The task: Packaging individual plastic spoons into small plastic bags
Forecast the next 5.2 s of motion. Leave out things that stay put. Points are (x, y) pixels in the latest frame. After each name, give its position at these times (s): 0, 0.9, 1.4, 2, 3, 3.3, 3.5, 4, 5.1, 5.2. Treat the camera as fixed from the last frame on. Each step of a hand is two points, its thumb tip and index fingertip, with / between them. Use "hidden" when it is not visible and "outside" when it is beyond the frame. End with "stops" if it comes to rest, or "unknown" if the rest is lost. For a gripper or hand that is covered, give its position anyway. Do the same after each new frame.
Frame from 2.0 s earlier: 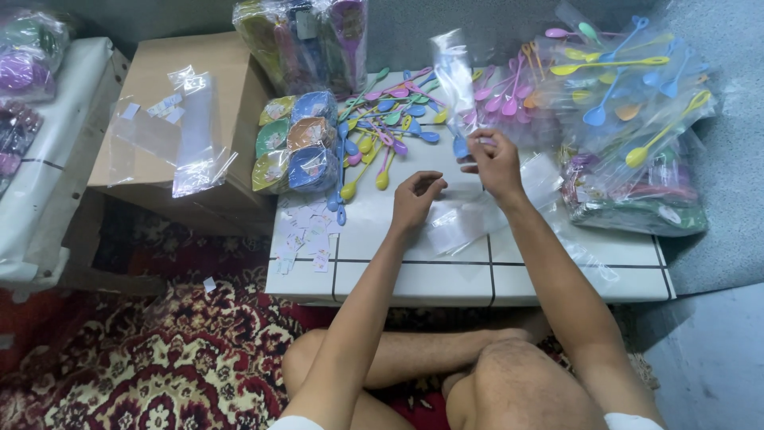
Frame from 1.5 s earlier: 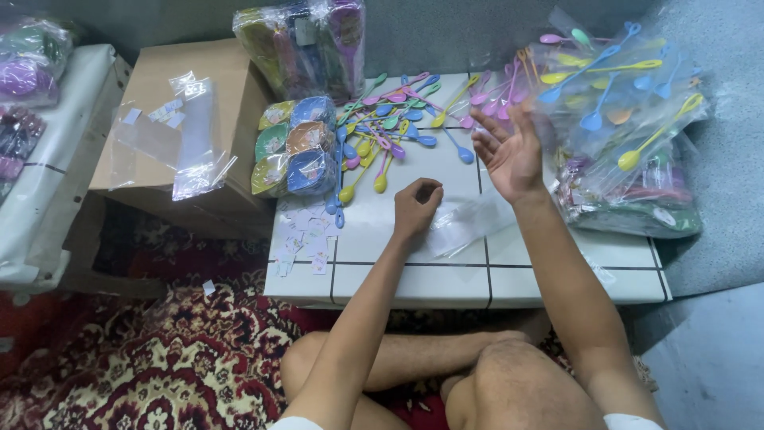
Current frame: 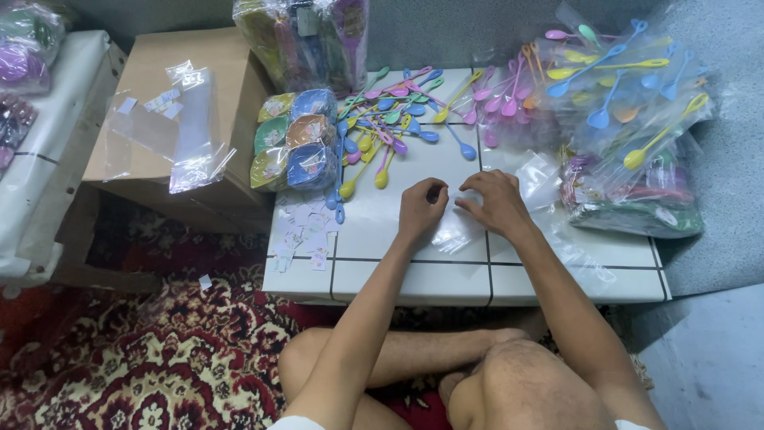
blue plastic spoon: (456, 135) (456, 135) (456, 135) (456, 135) (456, 135) (456, 135) (456, 135) (456, 138) (460, 162) (460, 169)
small clear plastic bag: hidden hidden hidden hidden (492, 206) (476, 171) (456, 158) (420, 188) (401, 183) (396, 173)
left hand: (445, 190)/(446, 188) (436, 183)/(437, 182) (433, 183)/(436, 182) (434, 183)/(437, 182) (436, 183)/(439, 185) (430, 176)/(441, 183) (451, 188)/(440, 171) (411, 174)/(422, 169) (423, 179)/(411, 156) (424, 183)/(410, 157)
right hand: (459, 203)/(460, 191) (399, 276)/(403, 259) (382, 287)/(382, 278) (501, 261)/(491, 238) (489, 213)/(491, 207) (481, 155)/(479, 136) (470, 147)/(472, 132) (454, 148)/(459, 151) (486, 190)/(478, 191) (485, 199)/(480, 197)

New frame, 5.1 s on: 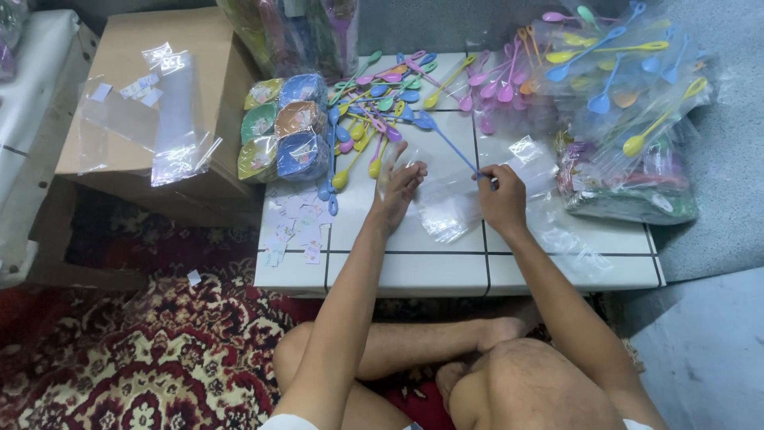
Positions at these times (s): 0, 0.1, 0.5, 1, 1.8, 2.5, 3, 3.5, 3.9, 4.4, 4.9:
blue plastic spoon: (455, 149) (455, 156) (459, 163) (460, 185) (458, 185) (434, 185) (430, 176) (446, 160) (463, 152) (463, 155) (465, 146)
small clear plastic bag: (395, 171) (390, 160) (389, 161) (387, 162) (385, 156) (380, 142) (401, 147) (444, 152) (463, 149) (463, 152) (466, 144)
left hand: (417, 166)/(405, 143) (418, 170)/(404, 145) (415, 171)/(409, 148) (413, 169)/(410, 149) (413, 166)/(407, 148) (422, 165)/(418, 159) (455, 185)/(441, 180) (461, 207)/(448, 201) (468, 212)/(455, 197) (467, 209)/(456, 187) (451, 194)/(450, 179)
right hand: (482, 177)/(474, 178) (481, 186)/(475, 185) (495, 192)/(487, 191) (489, 190)/(489, 205) (485, 191)/(487, 203) (464, 207)/(467, 199) (467, 209)/(465, 205) (454, 212)/(464, 194) (459, 210)/(460, 197) (464, 207)/(461, 192) (456, 214)/(456, 193)

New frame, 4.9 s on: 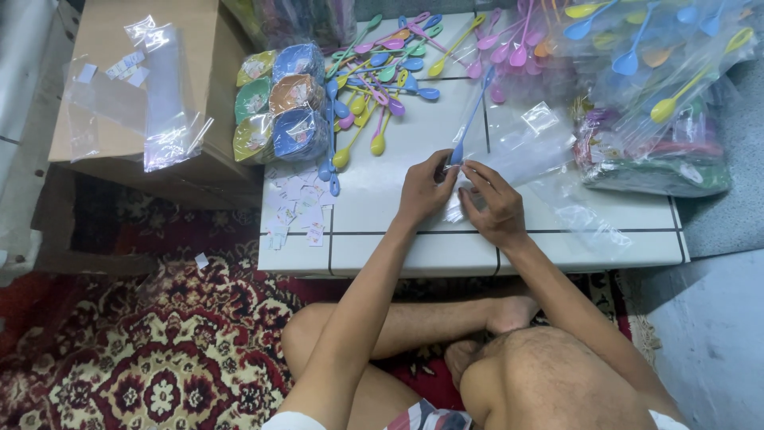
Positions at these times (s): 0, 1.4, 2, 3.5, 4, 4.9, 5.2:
blue plastic spoon: (472, 116) (483, 108) (470, 104) outside stops
small clear plastic bag: (473, 113) (486, 104) (471, 100) outside stops
purple plastic spoon: (382, 98) (382, 98) (382, 98) (382, 98) (382, 98) (383, 101) (396, 106)
small clear plastic bag: hidden hidden hidden (464, 168) (420, 136) (412, 152) (417, 155)
left hand: (457, 169)/(456, 153) (446, 165)/(450, 162) (452, 165)/(447, 161) (459, 168)/(449, 156) (412, 154)/(415, 148) (410, 156)/(405, 140) (410, 160)/(401, 140)
right hand: (463, 190)/(462, 168) (470, 170)/(461, 132) (467, 160)/(457, 146) (475, 170)/(467, 160) (469, 106)/(456, 93) (412, 125)/(403, 119) (409, 137)/(413, 128)

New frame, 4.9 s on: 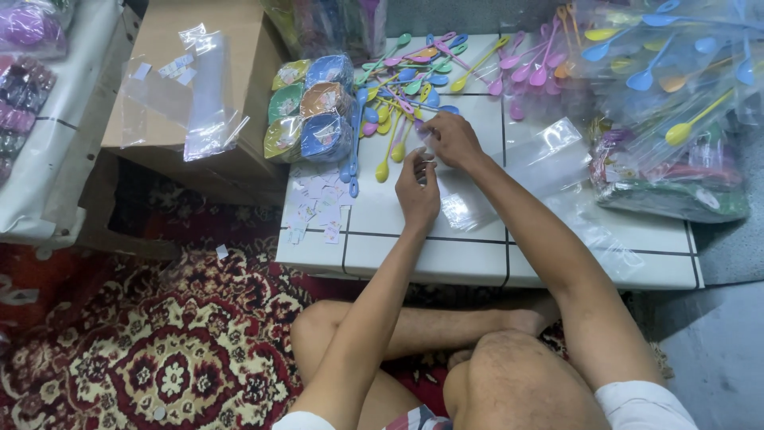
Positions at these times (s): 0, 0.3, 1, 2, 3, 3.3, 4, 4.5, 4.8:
purple plastic spoon: (406, 112) (418, 117) (452, 99) (458, 153) (471, 142) (471, 144) (474, 157) (479, 136) (483, 133)
small clear plastic bag: (430, 161) (434, 164) (441, 167) (408, 151) (449, 178) (452, 181) (441, 178) (436, 181) (424, 177)
left hand: (428, 165)/(424, 149) (428, 168)/(420, 149) (451, 178)/(454, 167) (444, 176)/(437, 163) (435, 182)/(435, 159) (442, 175)/(438, 169) (426, 170)/(429, 162) (426, 172)/(401, 165) (428, 166)/(421, 171)
right hand: (432, 136)/(424, 130) (428, 147)/(433, 139) (478, 151)/(479, 135) (476, 184)/(474, 181) (481, 182)/(481, 179) (481, 182)/(482, 178) (481, 180)/(482, 178) (487, 176)/(488, 176) (490, 176)/(491, 174)

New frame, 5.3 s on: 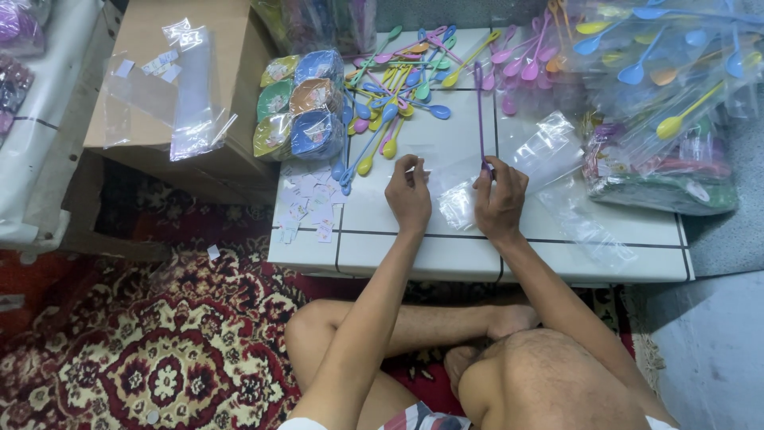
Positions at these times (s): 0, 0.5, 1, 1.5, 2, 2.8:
purple plastic spoon: (481, 116) (462, 142) (459, 169) stops
small clear plastic bag: (415, 158) (408, 153) (393, 160) stops
left hand: (418, 164)/(417, 160) (422, 170)/(390, 139) (417, 162)/(376, 149) (401, 159)/(374, 154) stops
right hand: (486, 171)/(483, 164) (495, 177)/(487, 175) (495, 180)/(493, 190) (499, 186)/(497, 192) (495, 183)/(494, 187) (495, 182)/(494, 187)

